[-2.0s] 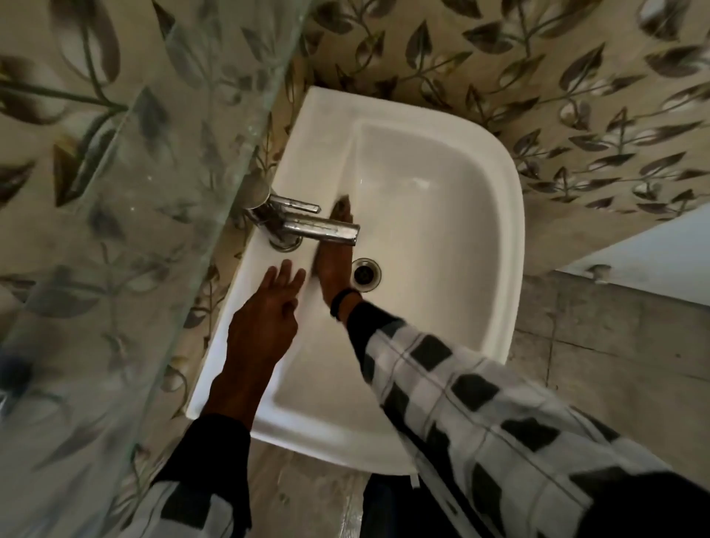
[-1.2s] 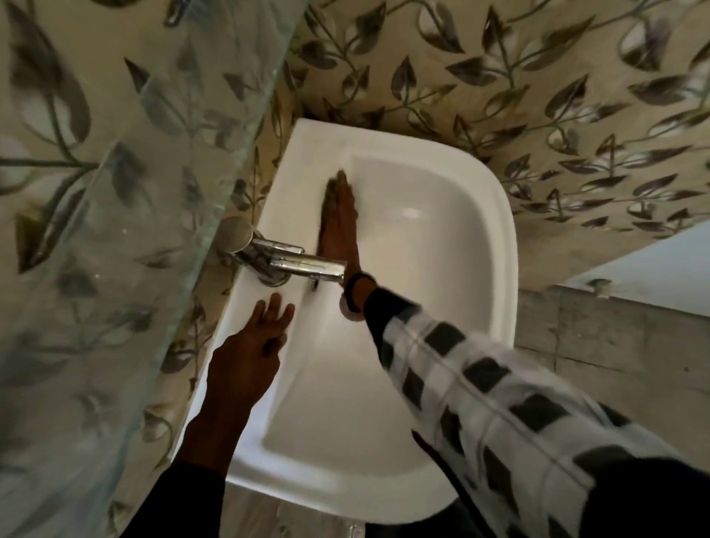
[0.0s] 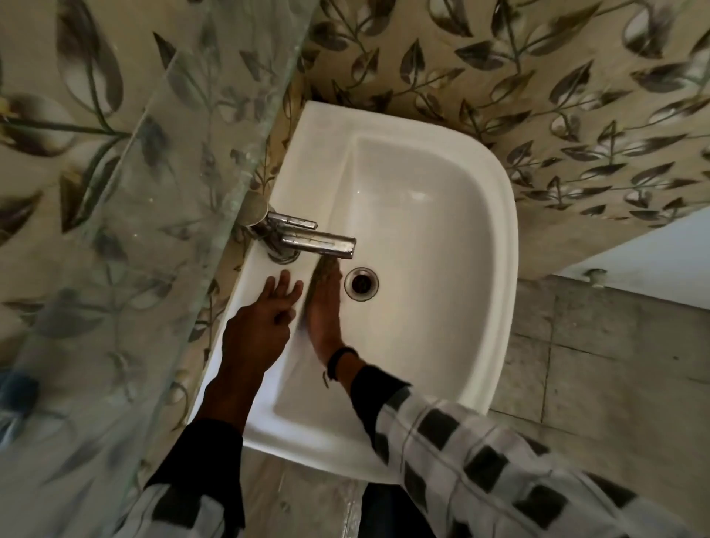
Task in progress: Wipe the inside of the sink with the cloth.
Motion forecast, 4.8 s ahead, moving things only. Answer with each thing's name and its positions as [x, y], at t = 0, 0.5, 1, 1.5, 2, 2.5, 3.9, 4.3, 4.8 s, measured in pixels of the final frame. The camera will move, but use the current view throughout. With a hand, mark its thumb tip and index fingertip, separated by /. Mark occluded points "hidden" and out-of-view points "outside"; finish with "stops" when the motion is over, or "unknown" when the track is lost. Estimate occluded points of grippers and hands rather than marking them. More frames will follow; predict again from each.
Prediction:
dark checkered cloth: [316, 283] [293, 380] [350, 267] [308, 240] [318, 226] [333, 239] hidden [302, 268] [293, 247]
left hand: [284, 309]/[301, 279] [284, 310]/[299, 278] [286, 317]/[297, 284] [278, 337]/[289, 305] [286, 346]/[285, 309] [281, 352]/[295, 326] [282, 353]/[290, 309] stops
right hand: [318, 275]/[327, 256] [293, 376]/[288, 364] [357, 251]/[349, 248] [294, 244]/[316, 236] [260, 192]/[279, 215] [284, 213]/[298, 233] [278, 264]/[269, 255] [257, 224]/[220, 208] [265, 225]/[288, 224]

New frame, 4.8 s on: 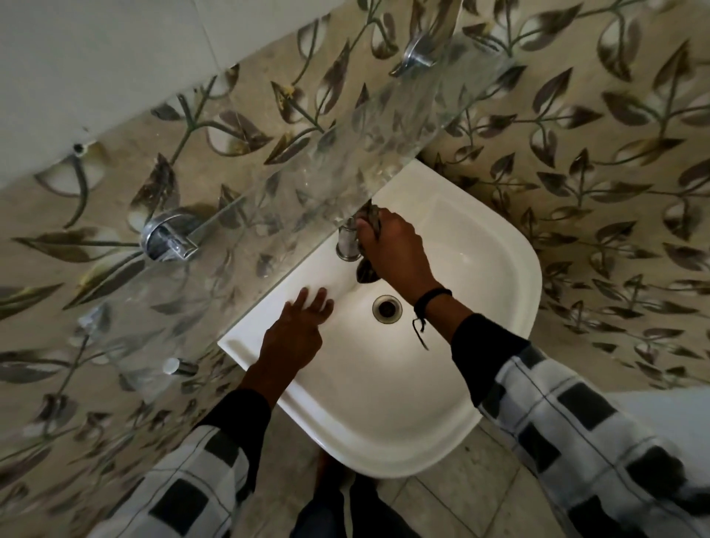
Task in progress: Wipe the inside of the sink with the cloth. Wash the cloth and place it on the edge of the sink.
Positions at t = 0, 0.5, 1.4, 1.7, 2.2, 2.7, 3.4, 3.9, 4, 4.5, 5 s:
dark checkered cloth: [368, 246] [397, 241] [426, 327] [433, 366] [386, 381] [393, 409] [418, 402] [392, 390] [380, 388] [370, 398] [370, 406]
left hand: [311, 322]/[332, 293] [310, 322]/[332, 293] [310, 324]/[332, 296] [312, 327]/[327, 295] [348, 390]/[345, 350] [371, 418]/[374, 401] [409, 414]/[403, 384] [367, 366]/[385, 351] [355, 360]/[376, 348] [348, 363]/[364, 356] [334, 361]/[364, 354]
right hand: [360, 222]/[371, 230] [392, 220]/[395, 236] [426, 291]/[416, 315] [413, 347]/[430, 357] [407, 366]/[396, 351] [396, 404]/[390, 371] [413, 339]/[436, 368] [412, 329]/[441, 282] [415, 366]/[440, 338] [396, 428]/[392, 413] [394, 493]/[380, 479]

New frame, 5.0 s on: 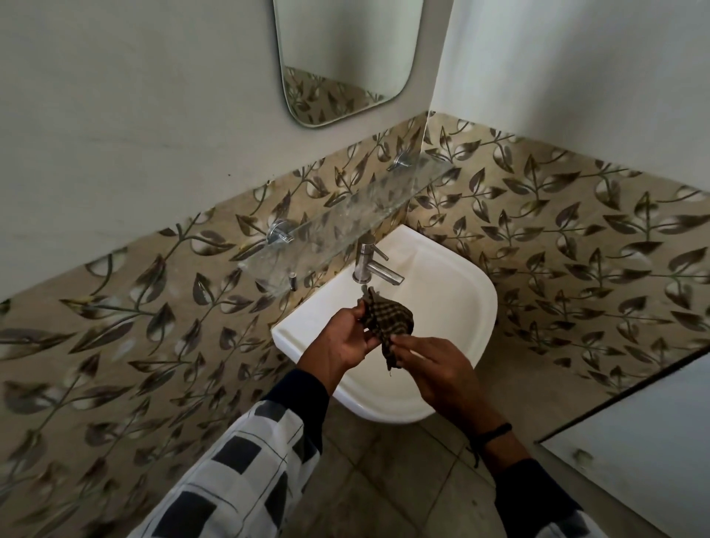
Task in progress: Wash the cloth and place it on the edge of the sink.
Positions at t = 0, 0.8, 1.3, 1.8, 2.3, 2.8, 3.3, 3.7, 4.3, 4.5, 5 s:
dark checkered cloth: [386, 321] [396, 334] [393, 314] [400, 322] [401, 312] [401, 305] [366, 257] [302, 226] [304, 235] [312, 226] [305, 226]
left hand: [364, 301]/[380, 306] [388, 320]/[391, 295] [385, 311]/[387, 280] [379, 311]/[379, 304] [385, 322]/[364, 276] [392, 319]/[385, 298] [350, 253]/[340, 245] [287, 219]/[274, 216] [305, 257]/[284, 231] [320, 247]/[291, 220] [279, 216]/[278, 195]
right hand: [403, 359]/[394, 348] [410, 323]/[402, 319] [407, 307]/[394, 301] [409, 305]/[400, 297] [424, 293]/[421, 281] [421, 280]/[417, 270] [376, 233]/[375, 210] [310, 196]/[311, 188] [315, 223]/[322, 210] [313, 209]/[311, 196] [317, 196]/[307, 189]

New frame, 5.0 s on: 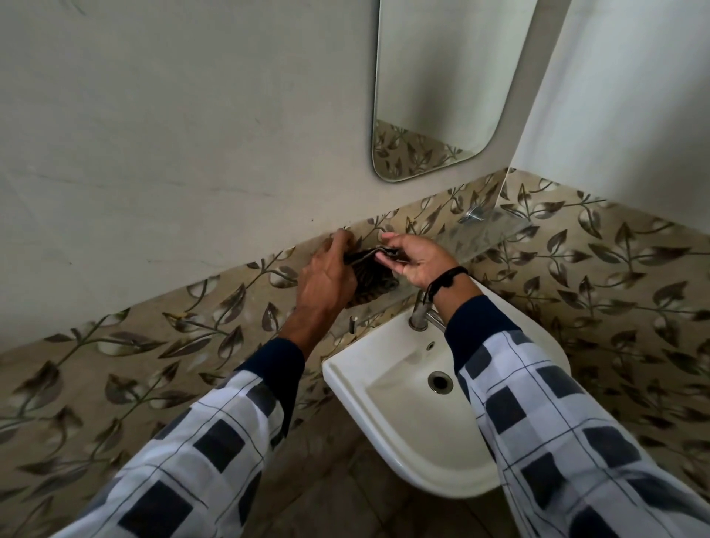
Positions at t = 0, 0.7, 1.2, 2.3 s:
dark checkered cloth: [372, 274] [375, 281] [364, 283] [360, 287]
left hand: [349, 263]/[351, 243] [356, 288]/[357, 267] [351, 299]/[352, 289] [323, 338]/[317, 310]
right hand: [387, 246]/[378, 237] [389, 269]/[376, 255] [381, 273]/[374, 263] [392, 308]/[383, 278]

